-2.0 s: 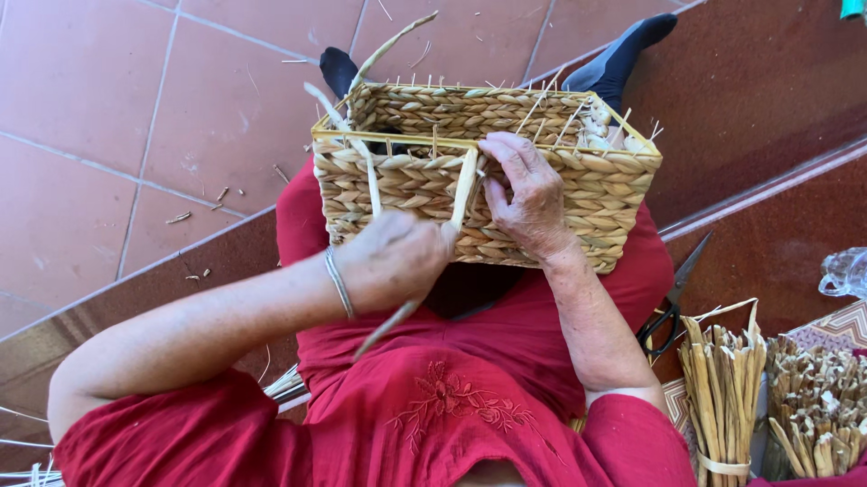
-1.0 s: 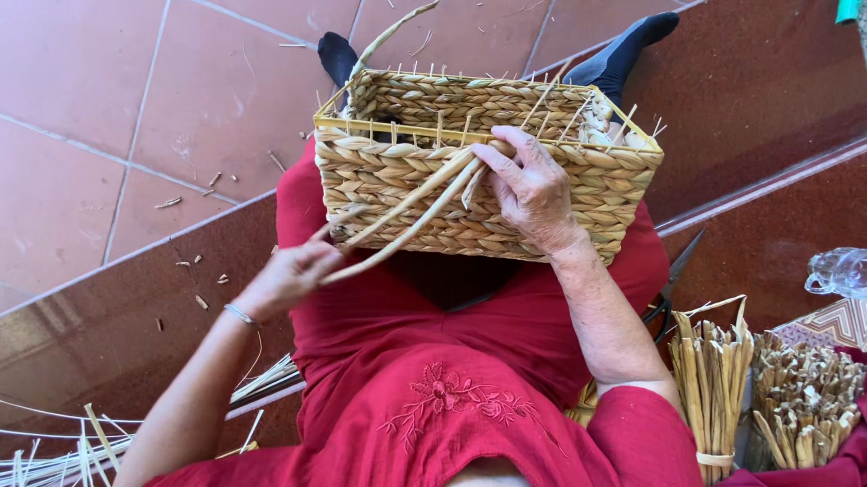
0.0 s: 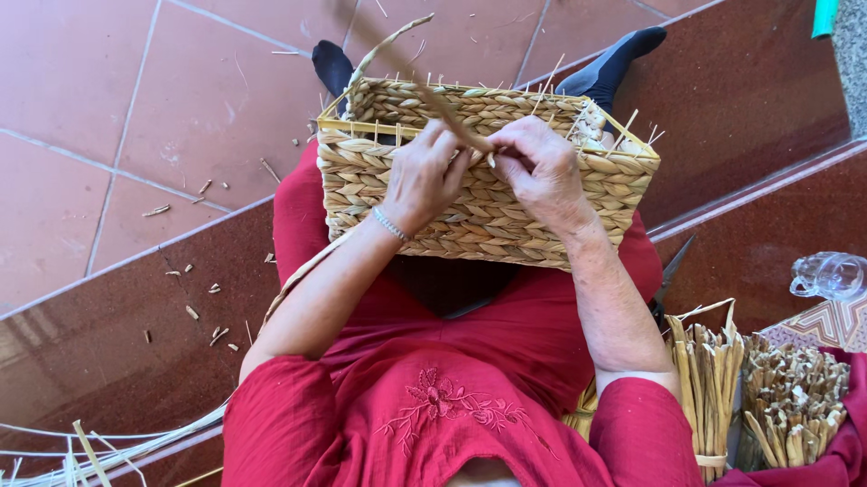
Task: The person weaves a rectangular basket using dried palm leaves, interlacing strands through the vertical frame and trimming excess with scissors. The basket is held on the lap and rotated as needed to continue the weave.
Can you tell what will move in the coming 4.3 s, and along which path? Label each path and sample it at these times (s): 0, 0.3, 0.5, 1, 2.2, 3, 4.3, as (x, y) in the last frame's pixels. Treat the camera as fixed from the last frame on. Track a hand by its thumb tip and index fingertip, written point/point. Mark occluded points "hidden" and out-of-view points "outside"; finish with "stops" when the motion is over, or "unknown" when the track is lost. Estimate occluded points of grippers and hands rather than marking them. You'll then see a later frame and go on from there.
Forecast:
left hand: (469, 156)/(464, 148) (462, 200)/(476, 172) (439, 191)/(437, 156) (434, 205)/(429, 174) (443, 191)/(446, 178) (396, 194)/(391, 168) (398, 159)/(378, 141)
right hand: (497, 156)/(489, 140) (475, 153)/(476, 151) (473, 172)/(465, 161) (464, 139)/(460, 126) (458, 158)/(452, 141) (441, 144)/(449, 134) (430, 155)/(432, 147)

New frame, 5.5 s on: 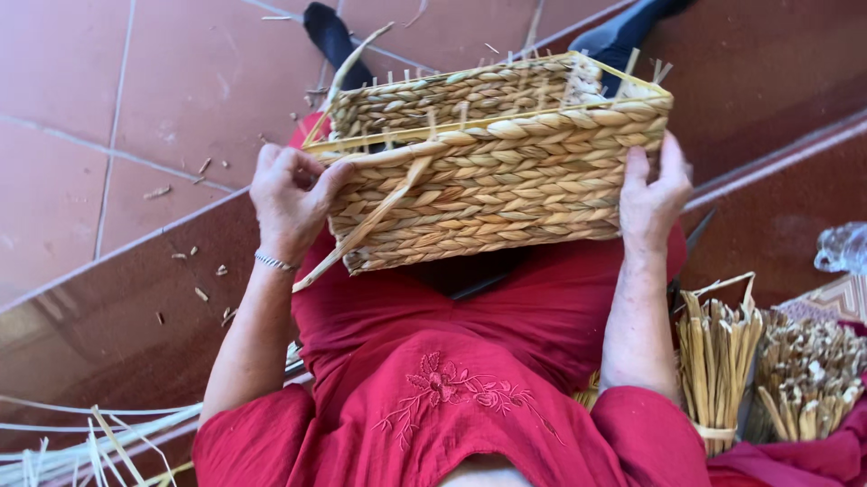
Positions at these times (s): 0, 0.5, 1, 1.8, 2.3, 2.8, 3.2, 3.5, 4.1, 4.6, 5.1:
rectangular woven basket: (490, 169) (484, 170) (483, 169) (488, 164) (488, 164) (478, 164) (471, 165) (477, 159) (426, 128) (399, 131) (411, 128)
left hand: (349, 161)/(316, 172) (344, 177)/(321, 169) (371, 197)/(370, 172) (359, 186)/(339, 155) (355, 207)/(353, 178) (361, 166)/(343, 125) (362, 185)/(360, 177) (338, 178)/(315, 164) (257, 156)/(244, 162) (219, 158)/(211, 156) (238, 151)/(227, 155)
right hand: (638, 143)/(669, 119) (409, 162)/(385, 148) (404, 158)/(394, 147) (395, 155)/(385, 151) (385, 150)/(366, 139) (374, 157)/(355, 148) (364, 154)/(357, 149) (364, 167)/(358, 157) (500, 197)/(507, 187) (681, 278)/(686, 279) (682, 248)/(680, 253)

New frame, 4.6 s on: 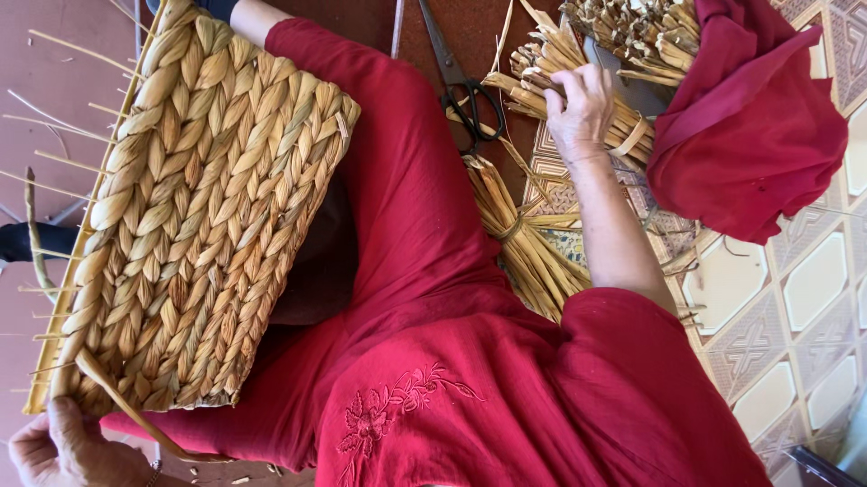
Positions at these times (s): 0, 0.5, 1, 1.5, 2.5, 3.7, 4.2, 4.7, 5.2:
rectangular woven basket: (196, 223) (203, 210) (188, 206) (250, 190) (217, 187) stops
long dried palm strand: (555, 106) (555, 104) (325, 263) (301, 307) (545, 275) hidden hidden hidden hidden
thin dried palm strip: (522, 165) (522, 165) hidden hidden (523, 177) (438, 179) (400, 194) (360, 209) (286, 269)
left hand: (63, 416)/(53, 424) (70, 396)/(68, 406) (123, 405)/(106, 375) (81, 399)/(76, 385) (453, 256)/(454, 228) (403, 213)/(409, 215) (367, 217)/(373, 213) (289, 202)/(322, 198) (264, 254)/(248, 243)
right hand: (549, 87)/(553, 84) (510, 73)/(513, 79) (148, 393)/(127, 382) (347, 313)/(341, 295) (541, 184)/(547, 189) (458, 203)/(455, 187) (424, 211)/(428, 203) (392, 223)/(395, 214) (277, 263)/(258, 231)

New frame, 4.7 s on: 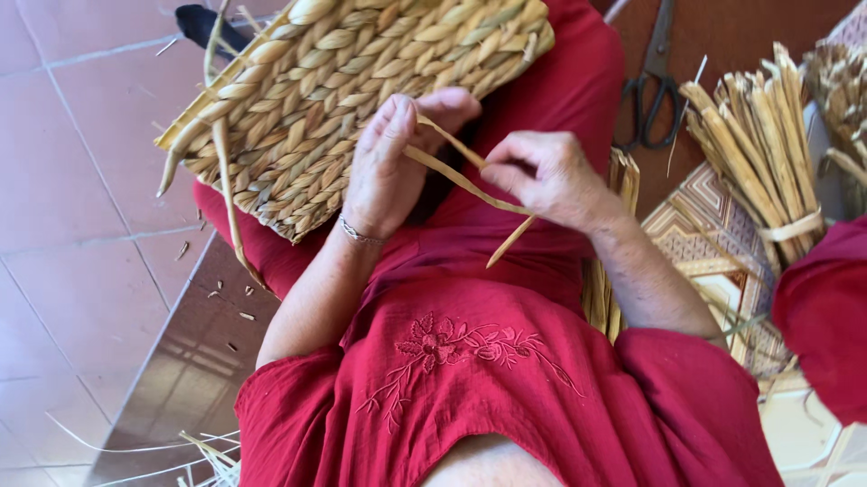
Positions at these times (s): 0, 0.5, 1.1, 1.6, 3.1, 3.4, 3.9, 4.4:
rectangular woven basket: (345, 95) (345, 95) (345, 95) (345, 95) (392, 57) (395, 60) (407, 58) (397, 57)
thin dried palm strip: (458, 149) (366, 183) (347, 142) (302, 112) (176, 245) (184, 232) (204, 226) (231, 195)
left hand: (404, 107)/(435, 116) (358, 154)/(347, 139) (357, 159)/(370, 170) (278, 226)/(283, 228) (210, 170)/(192, 164) (236, 144)/(222, 147) (273, 135)/(256, 144) (218, 212)/(203, 203)
right hand: (485, 173)/(491, 165) (375, 161)/(368, 123) (325, 93)/(352, 100) outside (253, 110)/(229, 91) (251, 140)/(238, 137) (254, 117)/(242, 113) (250, 138)/(216, 140)

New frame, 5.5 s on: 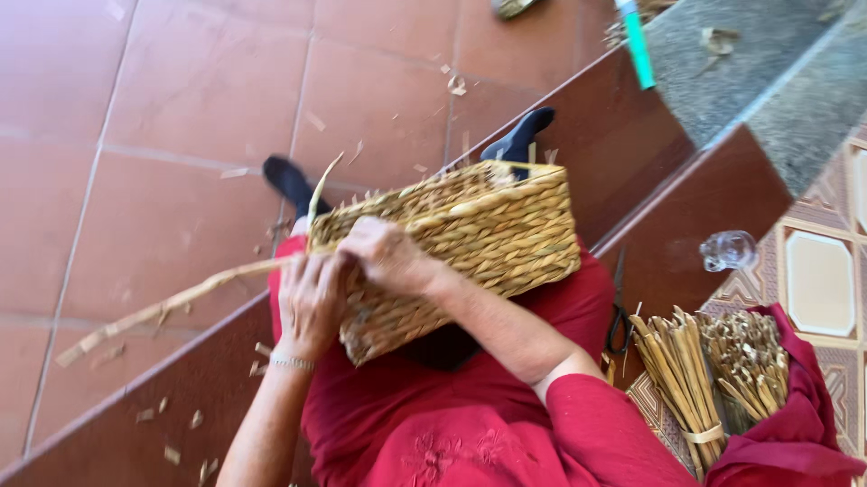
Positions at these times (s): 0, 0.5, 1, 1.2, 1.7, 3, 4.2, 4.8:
rectangular woven basket: (454, 250) (440, 257) (426, 257) (427, 260) (424, 268) (440, 260) (420, 264) (434, 258)
thin dried palm strip: hidden (315, 330) (318, 319) (316, 329) (247, 295) (314, 309) (286, 330) (303, 328)
left hand: (337, 269)/(337, 255) (310, 284)/(309, 286) (325, 333)/(297, 310) (315, 336)/(306, 328) (241, 301)/(239, 289) (327, 260)/(342, 260) (249, 284)/(240, 276) (330, 266)/(335, 259)
right hand: (346, 253)/(342, 251) (342, 256)/(346, 256) (333, 260)/(325, 257) (331, 264)/(324, 258) (341, 284)/(327, 280) (345, 299)/(334, 279) (334, 265)/(328, 246) (345, 280)/(316, 267)

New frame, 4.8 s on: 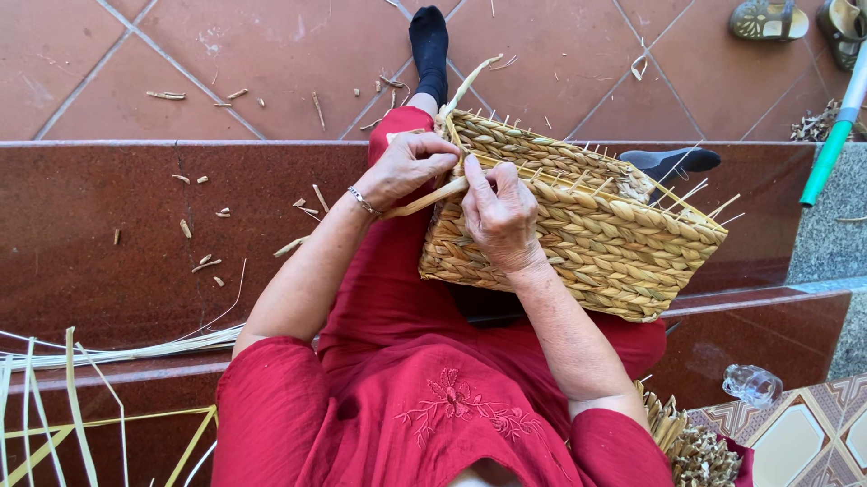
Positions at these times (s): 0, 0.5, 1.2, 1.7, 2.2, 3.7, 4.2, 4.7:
rectangular woven basket: (569, 221) (569, 222) (575, 217) (563, 219) (561, 220) (616, 246) (638, 253) (645, 253)
thin dried palm strip: (413, 204) (423, 202) (409, 199) (401, 206) (388, 252) (662, 353) (650, 337) (654, 344)
left hand: (453, 158)/(458, 154) (455, 155)/(462, 154) (438, 153)/(439, 140) (422, 171)/(425, 159) (442, 166)/(445, 141) (510, 255)/(510, 183) (662, 263)/(692, 251) (655, 311)/(699, 302)
right hand: (478, 185)/(469, 155) (473, 180)/(474, 159) (509, 158)/(507, 129) (470, 172)/(466, 145) (462, 155)/(458, 136) (714, 298)/(730, 282) (695, 287)/(718, 290) (695, 288)/(710, 284)

